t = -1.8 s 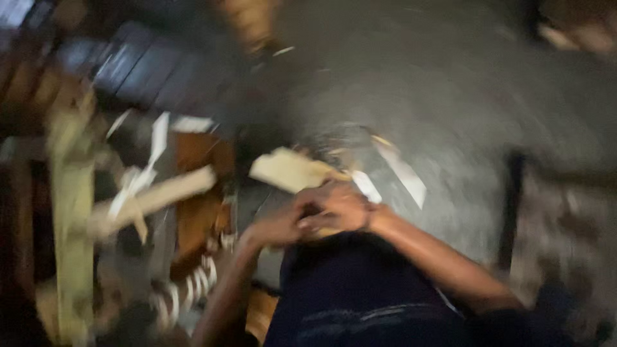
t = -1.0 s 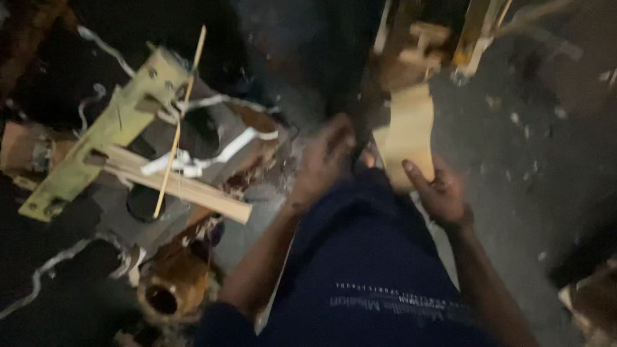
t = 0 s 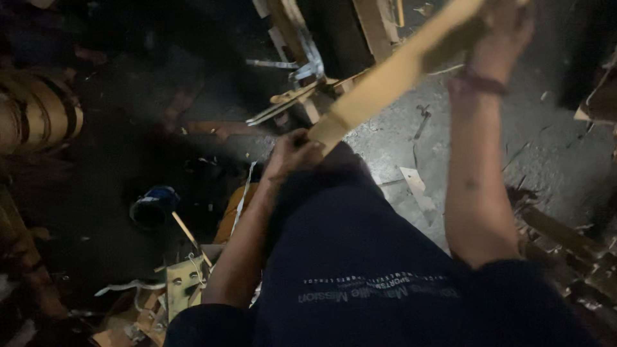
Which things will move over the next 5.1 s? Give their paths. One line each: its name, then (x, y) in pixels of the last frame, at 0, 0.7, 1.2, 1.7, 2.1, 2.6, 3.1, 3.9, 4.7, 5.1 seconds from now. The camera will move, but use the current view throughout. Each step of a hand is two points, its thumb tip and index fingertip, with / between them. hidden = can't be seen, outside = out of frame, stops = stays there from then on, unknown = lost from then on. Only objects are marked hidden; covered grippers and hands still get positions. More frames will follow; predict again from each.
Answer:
bundle of tan paper strips: (400, 72) (370, 81) (358, 108) (338, 109) (332, 101) (314, 85) stops
single tan paper strip: hidden hidden hidden hidden hidden (316, 162) (209, 207) (110, 63) outside outside
left hand: (318, 144)/(314, 138) (322, 135)/(321, 129) (314, 160)/(311, 152) (267, 144)/(269, 137) (255, 148)/(257, 143) (281, 206)/(284, 199) (134, 134)/(154, 114) outside (84, 77)/(100, 32) outside
right hand: (513, 6)/(530, 9) (330, 145)/(343, 142) (327, 149)/(333, 152) (316, 149)/(315, 151) (309, 149)/(314, 151) (306, 190)/(300, 177) (313, 235)/(318, 223) (134, 127)/(161, 120) (86, 35)/(99, 49) outside

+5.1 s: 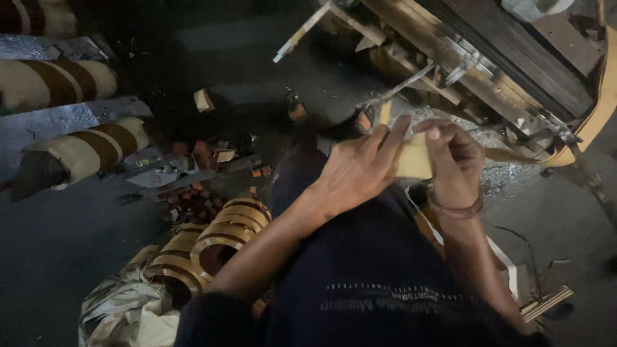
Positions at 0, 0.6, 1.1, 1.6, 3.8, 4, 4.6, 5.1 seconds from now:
single tan paper strip: (410, 159) (377, 150) (345, 112) (344, 91) outside outside (358, 30) (390, 15)
left hand: (402, 163)/(408, 112) (379, 134)/(393, 164) (346, 91)/(363, 126) (352, 77)/(380, 93) outside outside outside (376, 43)/(383, 72)
right hand: (435, 138)/(429, 143) (423, 93)/(436, 108) (375, 39)/(386, 55) outside outside (286, 57)/(280, 53) outside outside

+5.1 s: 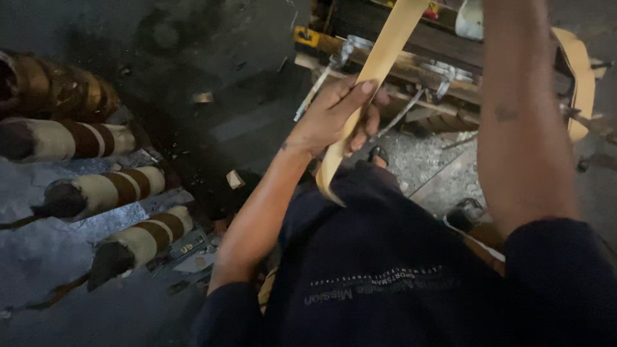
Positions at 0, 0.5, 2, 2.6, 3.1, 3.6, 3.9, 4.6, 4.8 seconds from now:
single tan paper strip: (376, 67) (420, 105) (370, 130) (346, 145) (351, 141) (352, 140) (357, 140) (355, 91) (381, 102)
left hand: (372, 85)/(384, 105) (364, 154)/(370, 171) (366, 81)/(368, 81) (320, 107)/(315, 105) (328, 100)/(322, 98) (329, 94)/(324, 95) (338, 89)/(335, 90) (377, 77)/(378, 85) (389, 93)/(401, 86)
right hand: (401, 19)/(400, 14) (348, 155)/(346, 148) (437, 64)/(451, 51) (433, 52)/(441, 44) (434, 50)/(437, 41) (435, 56)/(442, 39) (474, 38)/(498, 31) (439, 35)/outside (419, 70)/(472, 44)

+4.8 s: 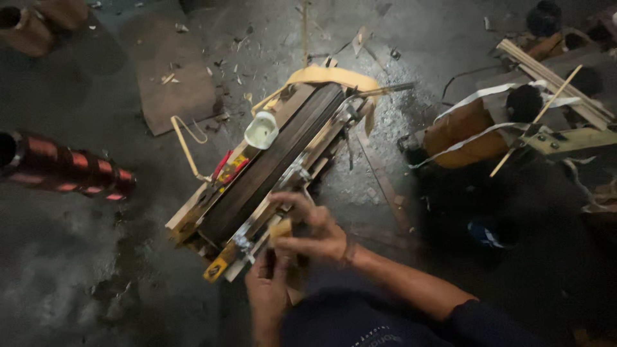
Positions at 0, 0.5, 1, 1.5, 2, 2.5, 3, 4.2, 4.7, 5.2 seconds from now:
single tan paper strip: (291, 270) (327, 250) (335, 227) (337, 226) (343, 226) (352, 226) (353, 223) (294, 233) (282, 223) (294, 228)
left hand: (287, 255)/(284, 240) (309, 213)/(313, 202) (316, 202)/(317, 185) (314, 196)/(319, 187) (320, 195)/(323, 183) (320, 193)/(324, 182) (323, 190)/(330, 177) (262, 252)/(249, 247) (263, 238)/(253, 232) (266, 258)/(265, 261)
right hand: (279, 237)/(277, 197) (335, 193)/(324, 175) (346, 184)/(331, 167) (339, 194)/(330, 179) (341, 187)/(332, 169) (345, 179)/(336, 153) (336, 180)/(328, 158) (290, 228)/(292, 223) (273, 229)/(271, 227) (282, 246)/(280, 240)

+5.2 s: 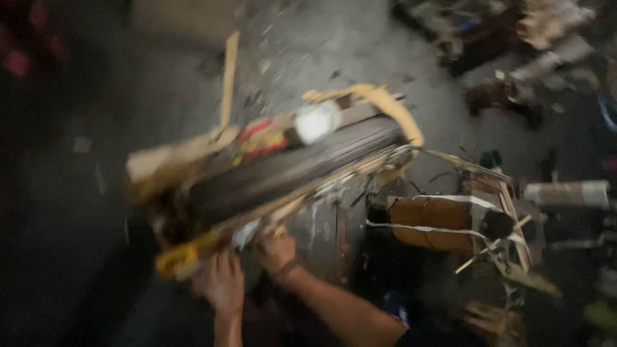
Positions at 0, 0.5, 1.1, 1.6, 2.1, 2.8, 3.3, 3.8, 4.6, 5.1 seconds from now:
single tan paper strip: (280, 233) (267, 239) (258, 258) (225, 280) (236, 272) (245, 288) (246, 252) (282, 248) (324, 251) (276, 226)
left hand: (232, 252)/(228, 254) (228, 258)/(231, 246) (237, 254)/(232, 251) (223, 251)/(230, 238) (231, 247)/(223, 240) (237, 252)/(227, 243) (240, 251)/(237, 230) (243, 219)/(242, 214) (246, 230)/(237, 220) (242, 230)/(237, 221)
right hand: (256, 246)/(257, 239) (245, 259)/(248, 241) (239, 290)/(245, 282) (227, 287)/(229, 279) (234, 249)/(247, 236) (230, 248)/(241, 240) (250, 246)/(252, 238) (254, 233)/(247, 223) (318, 262)/(325, 245) (292, 248)/(292, 241)

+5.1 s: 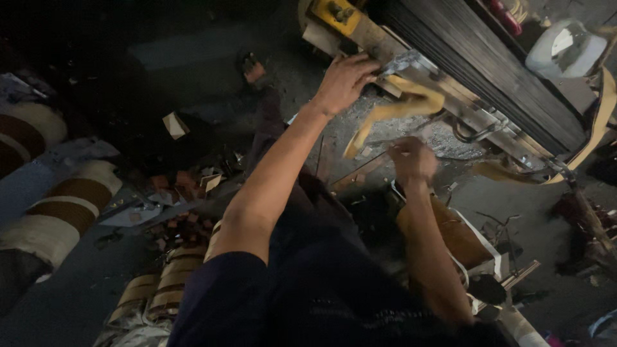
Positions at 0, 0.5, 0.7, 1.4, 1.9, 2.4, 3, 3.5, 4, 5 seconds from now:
single tan paper strip: (400, 106) (385, 99) (366, 102) (358, 87) (342, 137) (365, 178) (335, 109) (334, 105) (333, 90) (278, 23)
left hand: (374, 76)/(378, 63) (371, 77)/(376, 66) (367, 80)/(372, 66) (358, 73)/(364, 62) (364, 82)/(363, 69) (372, 80)/(377, 71) (360, 74)/(372, 73) (359, 73)/(361, 54) (356, 76)/(366, 66) (348, 34)/(345, 38)
right hand: (388, 138)/(395, 133) (379, 99)/(385, 96) (363, 114)/(369, 109) (353, 97)/(375, 95) (370, 142)/(373, 127) (386, 108)/(389, 107) (346, 108)/(350, 94) (362, 58)/(388, 66) (347, 92)/(358, 74) (376, 98)/(378, 88)

